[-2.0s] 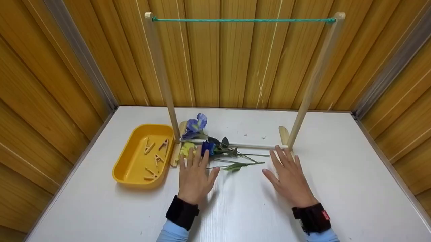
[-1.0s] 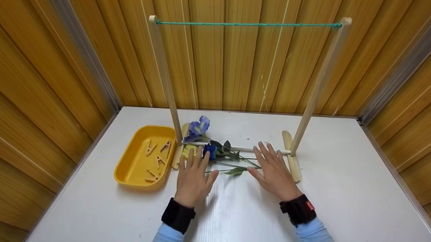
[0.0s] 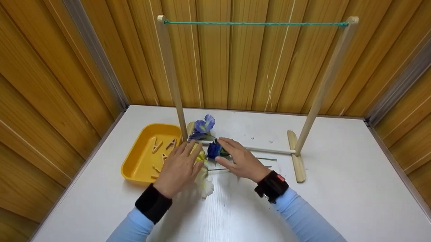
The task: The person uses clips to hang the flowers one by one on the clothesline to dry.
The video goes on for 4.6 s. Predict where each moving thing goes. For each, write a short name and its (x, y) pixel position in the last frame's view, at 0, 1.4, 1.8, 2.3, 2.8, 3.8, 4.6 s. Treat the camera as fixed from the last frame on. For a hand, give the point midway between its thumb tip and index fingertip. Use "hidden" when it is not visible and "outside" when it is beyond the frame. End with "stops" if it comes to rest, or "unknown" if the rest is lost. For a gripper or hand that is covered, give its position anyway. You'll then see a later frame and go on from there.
beige clothespin: (164, 158) hidden hidden hidden hidden (188, 139) (214, 152)
left hand: (205, 155) (170, 153) (172, 156) (173, 160) (173, 156) (194, 141) (216, 147)
right hand: (221, 151) (187, 152) (181, 157) (181, 159) (185, 158) (206, 147) (221, 152)

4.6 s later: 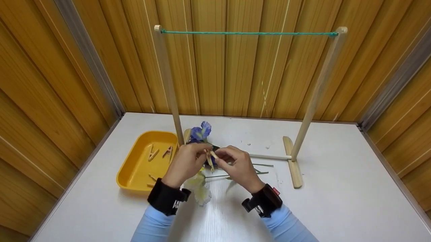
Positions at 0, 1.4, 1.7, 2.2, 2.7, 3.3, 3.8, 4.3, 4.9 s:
beige clothespin: (211, 159) (228, 168) (226, 167) (231, 168) (227, 164) (223, 163) (222, 161) (219, 160) (217, 159)
left hand: (213, 153) (232, 172) (234, 170) (239, 167) (232, 166) (230, 165) (228, 163) (225, 161) (224, 161)
right hand: (218, 159) (235, 165) (235, 164) (235, 165) (236, 166) (243, 178) (248, 182) stops

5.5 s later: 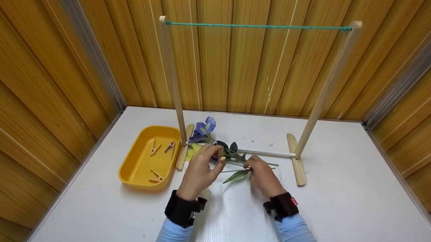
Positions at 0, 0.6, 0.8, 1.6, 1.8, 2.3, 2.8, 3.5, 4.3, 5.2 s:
white artificial flower: (206, 192) (207, 193) (207, 192) (209, 192) (208, 192) (210, 189) (213, 181) (233, 159) (286, 168) (308, 188)
right hand: (252, 173) (254, 176) (255, 174) (265, 166) (268, 162) (269, 154) (278, 146) (304, 128) (278, 130) (233, 170)

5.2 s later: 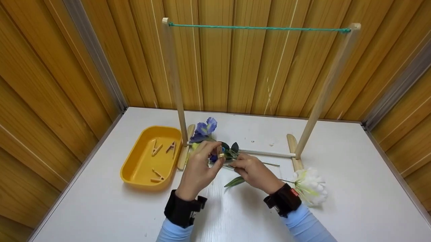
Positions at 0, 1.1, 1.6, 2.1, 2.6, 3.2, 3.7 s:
beige clothespin: (220, 153) (221, 153) (221, 153) (222, 154) (219, 151) (215, 149) (211, 145)
white artificial flower: (309, 186) (302, 184) (295, 183) (295, 183) (294, 183) (269, 186) (261, 173)
left hand: (227, 153) (227, 154) (228, 155) (228, 155) (225, 151) (223, 149) (219, 144)
right hand: (234, 169) (260, 186) (254, 186) (253, 186) (255, 174) (253, 157) (251, 139)

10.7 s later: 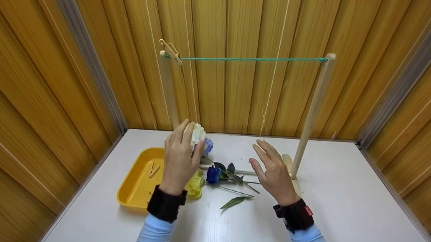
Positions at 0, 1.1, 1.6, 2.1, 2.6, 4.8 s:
left hand: (202, 135) (215, 170) (210, 175) (200, 174) (181, 179) (162, 196)
right hand: (256, 155) (241, 178) (225, 181) (212, 179) (197, 177) (180, 178)

